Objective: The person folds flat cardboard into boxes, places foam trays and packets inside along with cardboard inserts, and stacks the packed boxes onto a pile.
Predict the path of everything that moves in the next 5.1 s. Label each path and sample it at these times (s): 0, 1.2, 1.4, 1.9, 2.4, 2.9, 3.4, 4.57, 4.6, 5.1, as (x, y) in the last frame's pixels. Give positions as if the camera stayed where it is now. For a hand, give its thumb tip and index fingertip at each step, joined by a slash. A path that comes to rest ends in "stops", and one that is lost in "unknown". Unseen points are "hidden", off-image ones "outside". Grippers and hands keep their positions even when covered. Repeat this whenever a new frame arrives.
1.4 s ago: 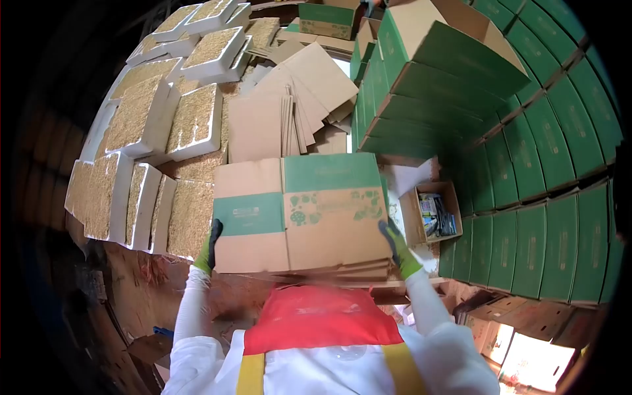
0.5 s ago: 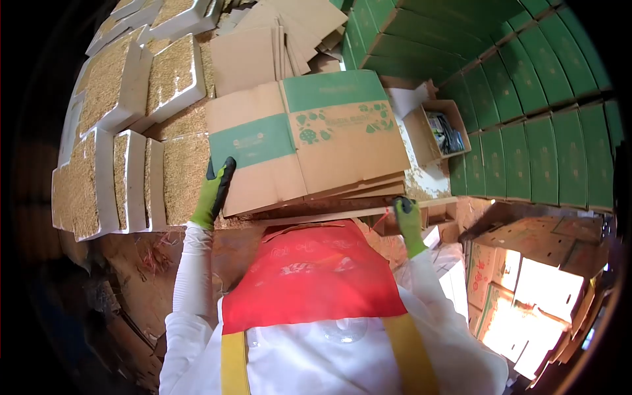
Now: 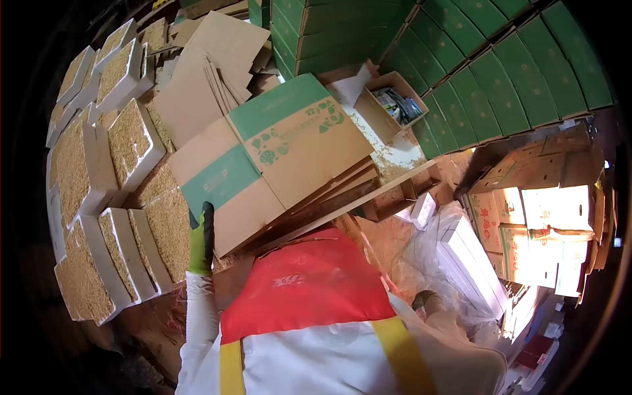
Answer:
green and brown cardboard box: (269, 161) (271, 168) (268, 168) (251, 192) (244, 156) (266, 128) (266, 132) (276, 140) (279, 140) (285, 130)
left hand: (207, 205)/(203, 197) (202, 210)/(200, 205) (227, 239)/(190, 230) (154, 236)/(148, 202) (213, 136)/(180, 84) (194, 243)/(163, 185) (232, 175)/(228, 144) (220, 156)/(199, 155) (216, 153)/(196, 161) (195, 196)/(188, 180)
right hand: (406, 282)/(412, 273) (344, 133)/(339, 128) (356, 151)/(354, 137) (323, 109)/(298, 68) (254, 52)/(244, 41) (214, 84)/(200, 58) (365, 180)/(335, 97) (299, 77)/(313, 45) (307, 72)/(323, 50) (361, 156)/(346, 153)

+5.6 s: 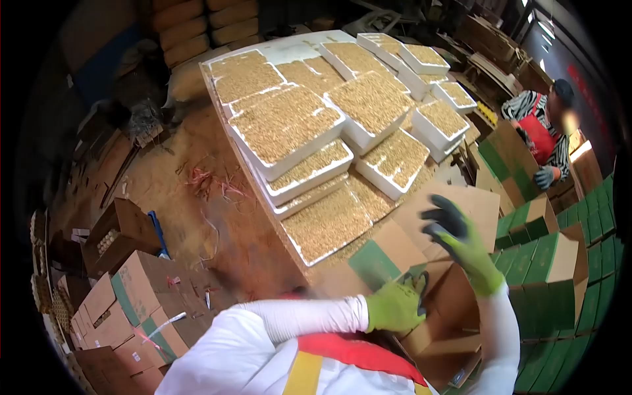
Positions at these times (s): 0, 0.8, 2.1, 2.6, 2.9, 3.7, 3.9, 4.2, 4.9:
green and brown cardboard box: (444, 326) (447, 321) (406, 357) (431, 343) (430, 321) stops
white foam tray filled with husks: (286, 123) (284, 130) (467, 306) (444, 335) (422, 323) (414, 319) stops
brown cardboard insert sheet: (425, 212) (425, 212) (425, 212) (425, 212) (425, 212) (441, 220) (445, 220) (468, 216) (457, 224)
left hand: (421, 307)/(422, 279) (413, 310)/(416, 302) (414, 306)/(437, 273) (413, 294)/(420, 268) (418, 284)/(425, 262) (432, 216)/(425, 191) (429, 215)/(425, 196) (450, 200)/(451, 192) (428, 212)/(434, 199)
right hand: (433, 229)/(431, 201) (334, 136)/(345, 134) (485, 357)/(489, 341) (461, 370)/(483, 351) (433, 354)/(441, 357) (428, 355)/(435, 357) (483, 370)/(493, 367) (462, 368)/(473, 369) (452, 359)/(463, 357)

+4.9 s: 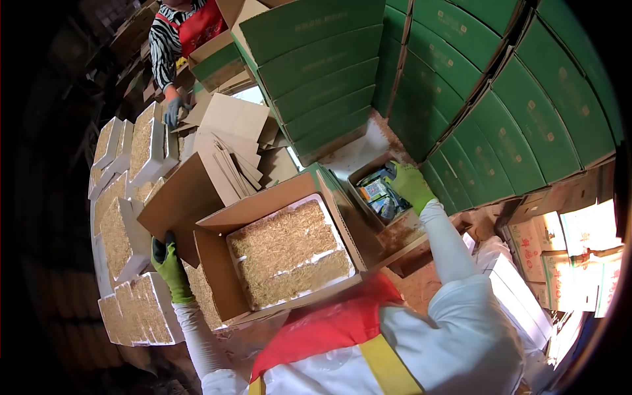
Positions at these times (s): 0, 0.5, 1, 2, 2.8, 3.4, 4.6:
green and brown cardboard box: (281, 247) (281, 247) (281, 247) (266, 258) (140, 80) outside outside
green and brown cardboard box: (223, 275) (223, 275) (223, 275) (223, 275) (223, 275) (223, 275) (196, 242)
brown cardboard insert sheet: (183, 202) (170, 224) (168, 256) (271, 260) (113, 58) outside hidden
small printed packet: hidden (396, 169) (276, 245) hidden hidden hidden hidden
left hand: (169, 238)/(161, 227) (163, 257)/(155, 247) (176, 279)/(168, 265) (253, 282)/(238, 262) (129, 158)/(143, 131) (233, 1)/(248, 22) (160, 249)/(152, 245)
right hand: (386, 180)/(392, 162) (404, 175)/(413, 163) (313, 251)/(305, 236) (308, 255)/(300, 229) (398, 5)/outside (379, 17)/(387, 11) (230, 220)/(219, 205)

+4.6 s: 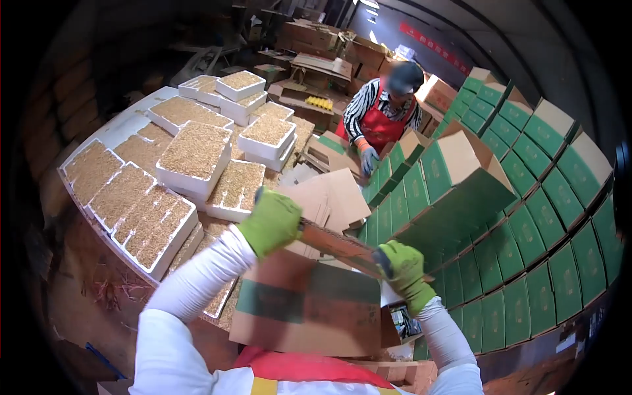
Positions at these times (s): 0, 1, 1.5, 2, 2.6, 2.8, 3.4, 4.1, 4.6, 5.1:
green and brown cardboard box: (331, 252) (314, 287) (326, 288) (348, 282) (344, 285) (332, 296) (352, 283) (339, 293) (345, 297) (346, 299)
white foam tray filled with husks: (156, 225) (156, 225) (156, 225) (156, 225) (156, 225) (156, 225) (156, 225) (156, 225) (163, 219) (163, 254)
left hand: (298, 226)/(291, 216) (350, 281)/(361, 245) (383, 351)/(401, 331) (318, 293)/(329, 273) (326, 283)/(331, 252) (318, 268)/(286, 228) (309, 299)/(296, 259) (150, 251)/(130, 251) (152, 233)/(143, 244) (140, 278)/(144, 267)
right hand: (375, 263)/(380, 250) (384, 258)/(374, 245) (342, 247)/(343, 224) (412, 300)/(419, 251) (410, 206)/(418, 188) (357, 283)/(371, 253) (387, 329)/(402, 305) (366, 290)/(388, 260) (365, 291)/(388, 261) (371, 286)/(382, 260)

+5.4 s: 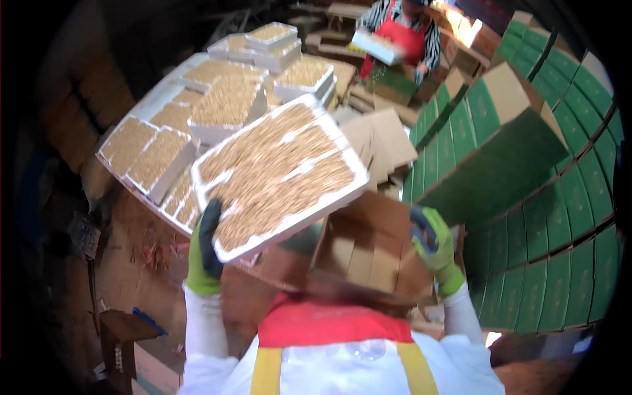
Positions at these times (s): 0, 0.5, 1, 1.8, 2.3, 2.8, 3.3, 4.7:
green and brown cardboard box: (370, 249) (333, 283) (346, 246) (383, 247) stops
white foam tray filled with husks: (276, 178) (401, 237) (429, 246) (380, 253) (372, 255) (372, 255) (372, 255) hidden
brown cardboard insert sheet: (354, 141) (354, 141) (354, 141) (354, 141) (342, 159) (343, 150) (322, 140) (400, 251)
brown cardboard insert sheet: hidden hidden hidden hidden hidden (364, 160) (340, 171) (343, 163)
left hand: (211, 210)/(221, 198) (320, 220)/(331, 200) (337, 243)/(338, 203) (330, 191)/(323, 173) (330, 166)/(311, 146) (320, 144)/(310, 131) (299, 124)/(294, 123) (367, 230)/(385, 208)
right hand: (414, 233)/(417, 211) (459, 280)/(456, 259) (473, 292)/(470, 275) (391, 270)/(402, 257) (428, 258)/(432, 232) (450, 273)/(460, 267) (451, 281)/(460, 276) (469, 272)/(472, 265)

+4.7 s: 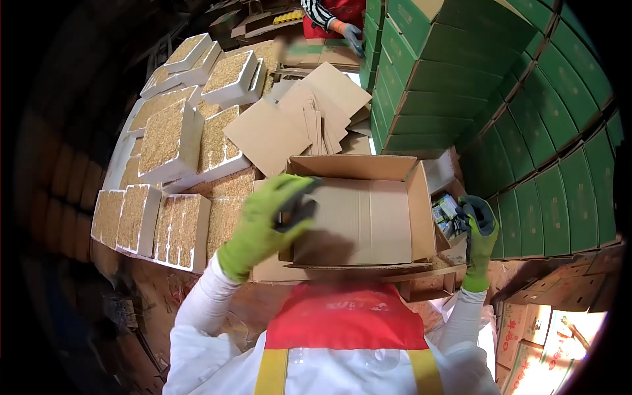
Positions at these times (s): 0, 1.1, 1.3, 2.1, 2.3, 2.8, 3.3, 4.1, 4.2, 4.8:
green and brown cardboard box: (357, 212) (316, 25) outside outside outside stops
green and brown cardboard box: (272, 269) (272, 269) (272, 269) (272, 269) (272, 269) (291, 218) (231, 248) (233, 235) (222, 231) (271, 240)
brown cardboard insert sheet: (354, 222) outside outside hidden hidden hidden hidden hidden hidden hidden
left hand: (304, 212)/(313, 181) (256, 61)/(295, 47) outside outside/(399, 0) (273, 141)/(266, 133) (269, 286)/(257, 250) (316, 191)/(315, 139) (293, 203)/(292, 165) (309, 212)/(301, 182) (278, 185)/(234, 174)
right hand: (466, 208)/(466, 200) (526, 49)/(542, 36) (517, 48)/(518, 38) (519, 56)/(519, 52) (488, 138)/(482, 128) (418, 241)/(435, 221) (352, 147)/(348, 132) (370, 126)/(369, 57) (409, 278)/(378, 207) (363, 189)/(361, 144)

